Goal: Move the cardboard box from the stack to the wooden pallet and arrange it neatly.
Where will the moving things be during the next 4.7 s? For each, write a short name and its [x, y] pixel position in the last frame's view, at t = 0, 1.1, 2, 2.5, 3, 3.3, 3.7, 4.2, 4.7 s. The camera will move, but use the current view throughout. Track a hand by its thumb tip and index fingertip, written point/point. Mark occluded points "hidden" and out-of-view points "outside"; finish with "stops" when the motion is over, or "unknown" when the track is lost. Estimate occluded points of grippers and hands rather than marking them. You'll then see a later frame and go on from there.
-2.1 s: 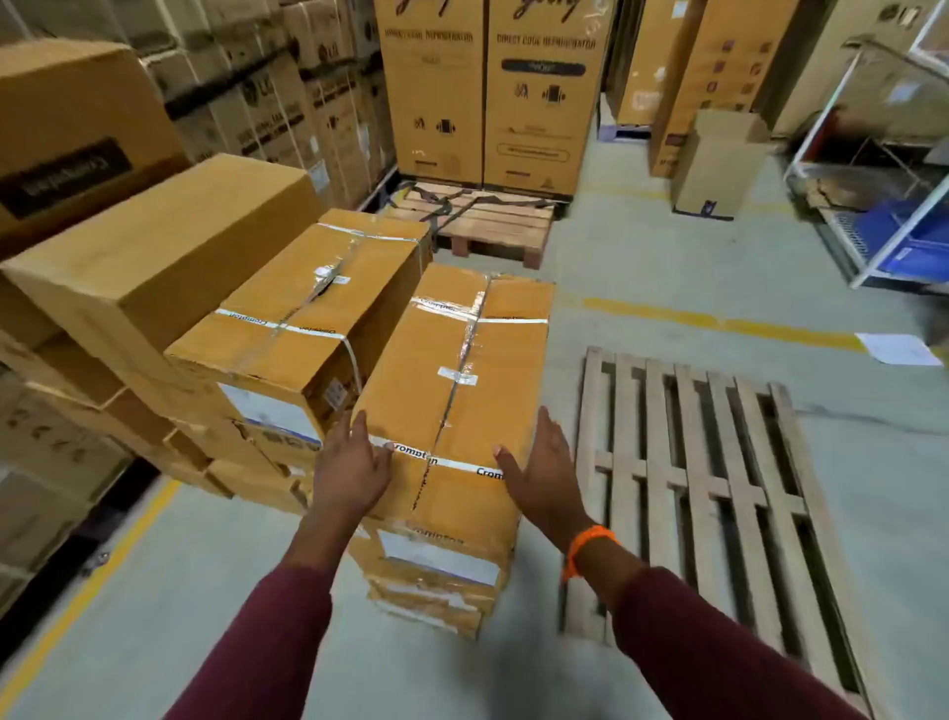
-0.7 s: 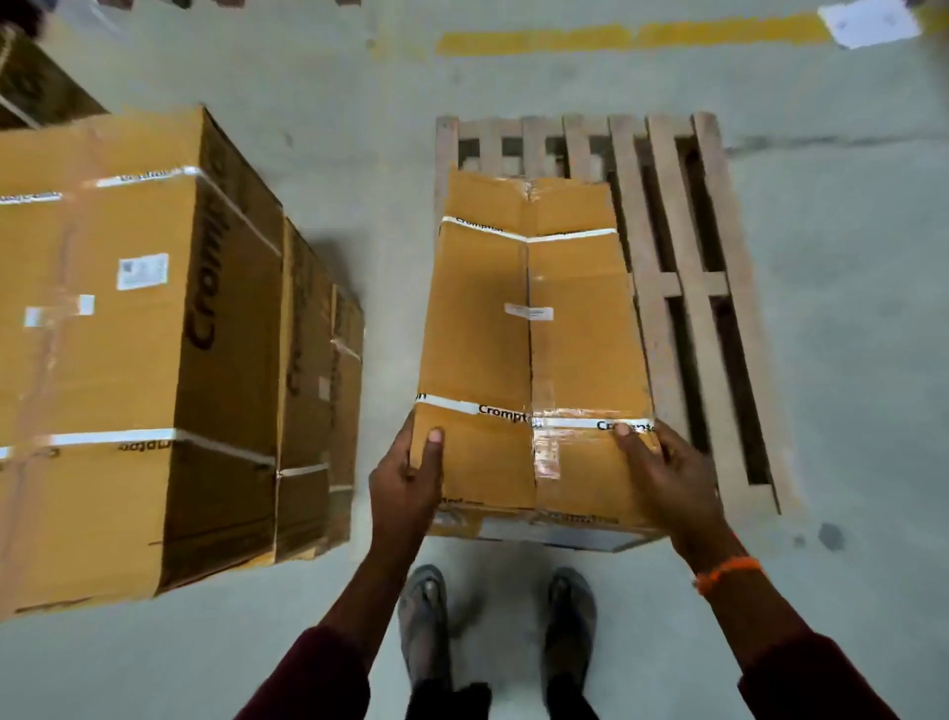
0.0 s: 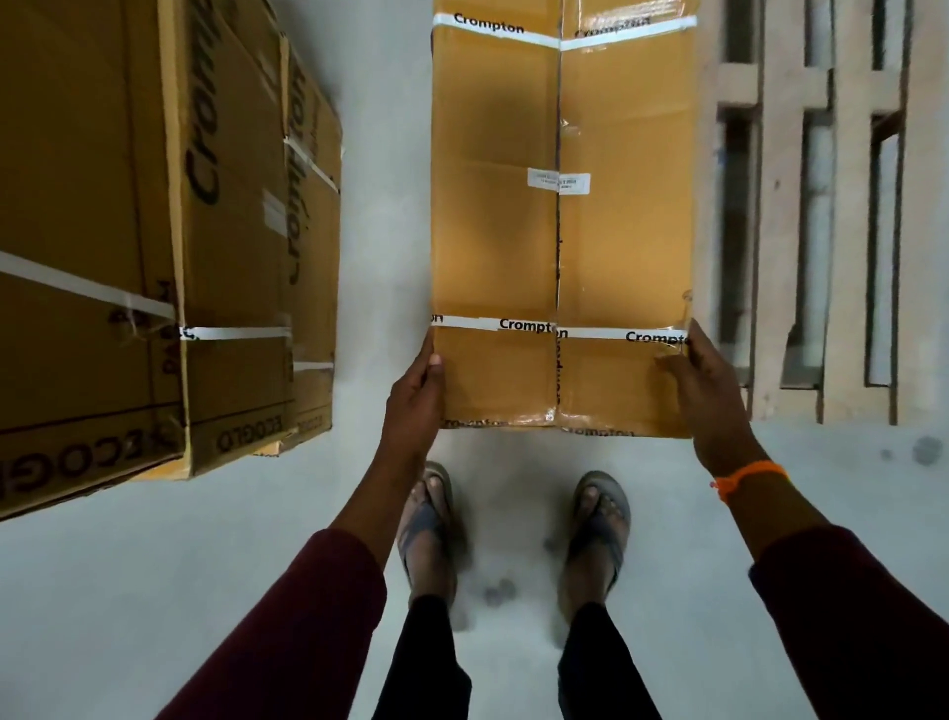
brown strapped carton with clear tape: [564, 200] [568, 255] [543, 245] stops
brown strapped carton with brown tape: [82, 252] [82, 252] [82, 252] outside outside outside outside [771, 286] [767, 267]
left hand: [435, 347]/[440, 330] [448, 421]/[445, 399] unknown
right hand: [665, 344]/[667, 315] [671, 413]/[676, 388] unknown

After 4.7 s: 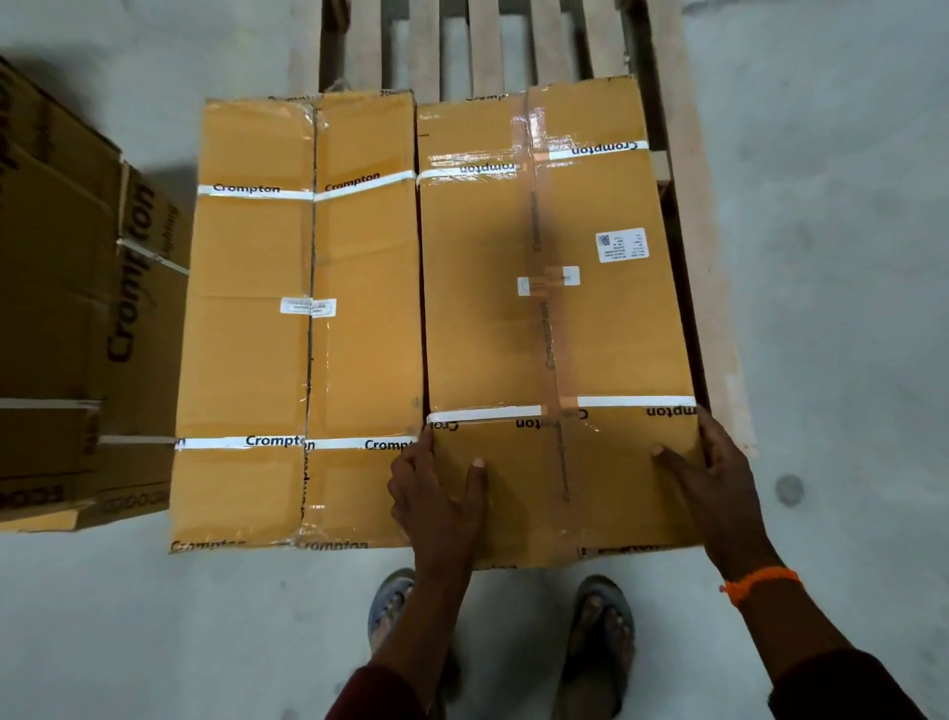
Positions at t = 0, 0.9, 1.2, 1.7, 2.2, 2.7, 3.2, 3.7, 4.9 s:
brown strapped carton with brown tape: [556, 319] [540, 306] [541, 296] [549, 284] stops
brown carton with torn top and broken strap: [52, 297] [52, 297] [52, 297] [52, 297] [52, 297] [52, 297] [116, 279] [359, 101] [733, 311]
left hand: [476, 456]/[424, 428] [411, 492]/[410, 463] [394, 526]/[390, 472] [410, 519]/[402, 469] [335, 525]/[319, 459] outside outside outside [734, 424]/[677, 392]
right hand: [653, 435]/[687, 404] [613, 426]/[669, 391] [477, 584]/[482, 467] [437, 527]/[429, 449] [357, 542]/[392, 459] outside outside [367, 145]/[369, 134] outside

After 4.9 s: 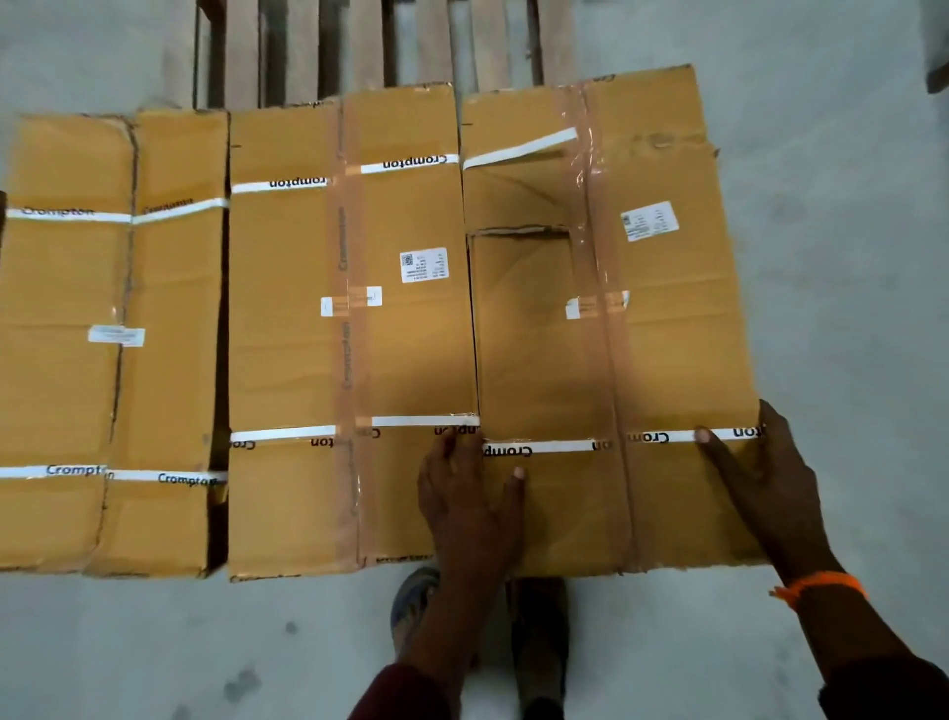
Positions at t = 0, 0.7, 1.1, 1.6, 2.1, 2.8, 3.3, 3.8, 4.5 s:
brown carton with torn top and broken strap: [608, 327] [600, 317] [599, 310] [591, 288] stops
left hand: [515, 469]/[475, 433] [553, 558]/[475, 449] [525, 561]/[477, 465] [385, 671]/[326, 533] outside outside outside outside outside
right hand: [708, 429]/[743, 400] [686, 407]/[728, 372] [683, 404]/[738, 368] [488, 571]/[552, 483] outside outside outside outside outside

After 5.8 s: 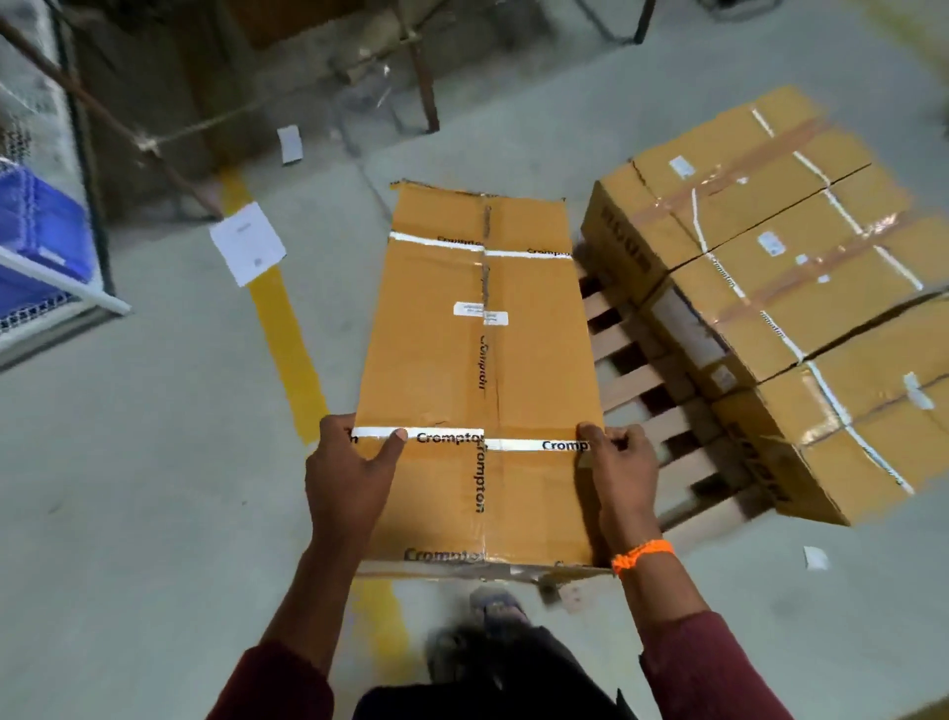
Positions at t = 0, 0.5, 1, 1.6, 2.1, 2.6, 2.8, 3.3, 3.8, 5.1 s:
brown strapped carton with Crompton tape: [482, 364] [531, 341] [529, 326] [513, 309] [518, 315] [531, 311] [531, 306] [533, 287] stops
left hand: [400, 427]/[356, 420] [445, 292]/[433, 276] [448, 286]/[444, 272] [439, 272]/[434, 264] [440, 277]/[438, 265] [445, 281]/[441, 269] [450, 282]/[445, 259] [435, 367]/[466, 341] [519, 634]/[578, 603] unknown
right hand: [587, 422]/[599, 444] [524, 381]/[541, 389] [491, 367]/[522, 363] [484, 351]/[511, 340] [484, 358]/[510, 346] [488, 357]/[521, 360] [486, 357]/[519, 369] [452, 385]/[497, 395] [527, 692]/outside unknown

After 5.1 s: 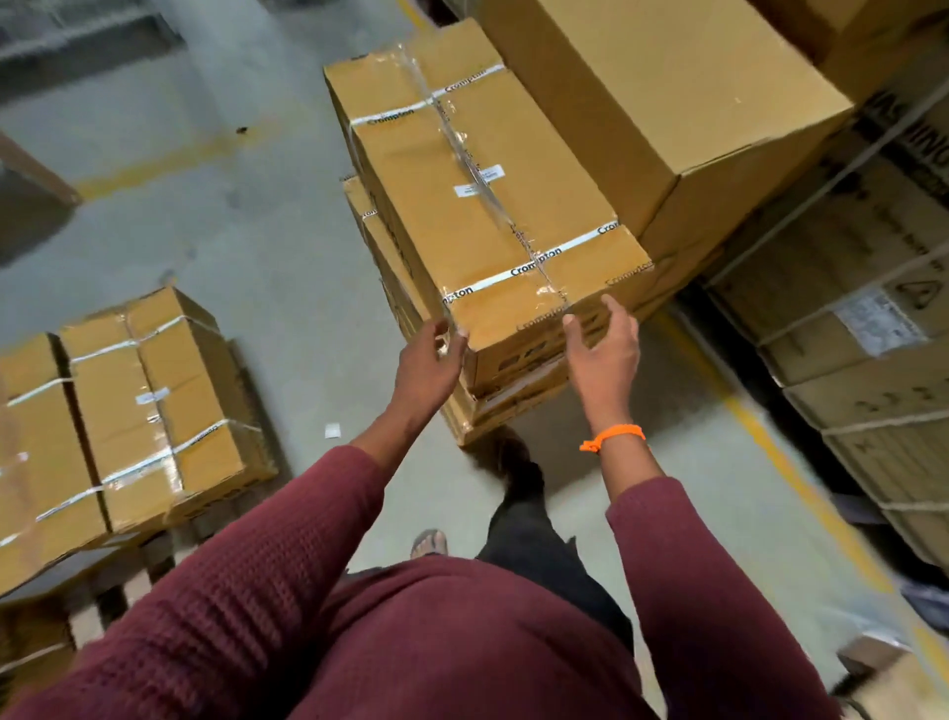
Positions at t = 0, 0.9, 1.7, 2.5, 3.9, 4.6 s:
brown strapped carton with clear tape: [482, 193] [382, 220] [142, 604] outside [113, 695] [108, 681]
left hand: [468, 328]/[450, 322] [297, 314]/[273, 319] outside outside outside outside
right hand: [570, 320]/[601, 302] [490, 278]/[515, 275] [234, 673]/[317, 586] outside outside outside

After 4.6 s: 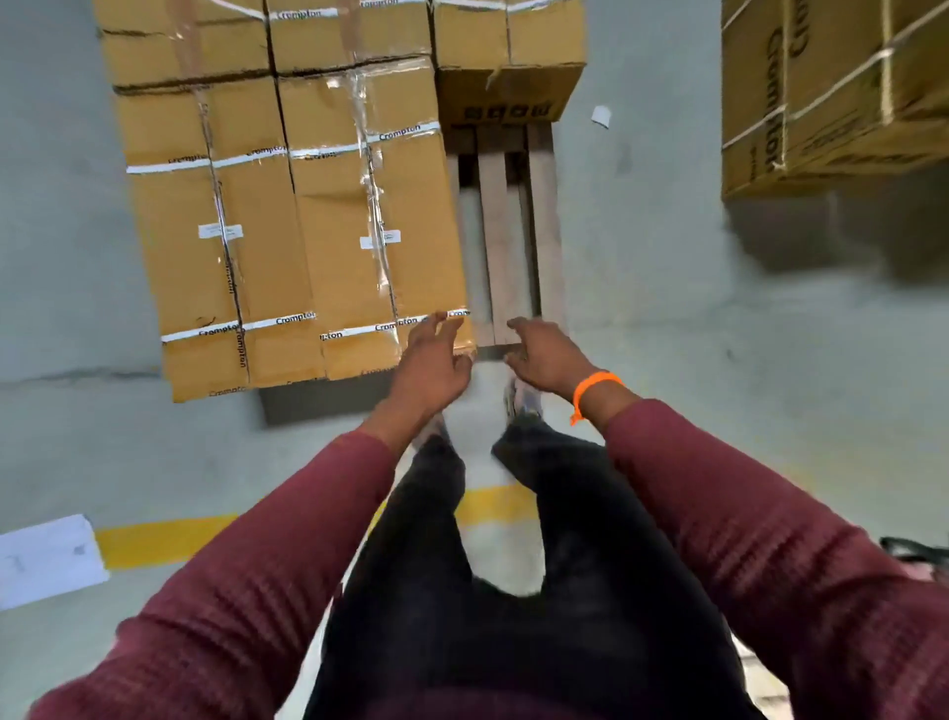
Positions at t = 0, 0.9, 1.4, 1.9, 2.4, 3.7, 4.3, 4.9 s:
brown strapped carton with two white labels: [916, 74] [916, 74] [916, 74] outside outside [702, 155] [540, 243] [530, 233]
left hand: [465, 354]/[455, 318] outside outside outside outside [701, 175]/[657, 196] [493, 300]/[473, 302] [498, 315]/[465, 301]
right hand: [508, 358]/[513, 325] outside outside outside outside [869, 133]/[838, 166] [615, 274]/[620, 260] [592, 279]/[600, 257]

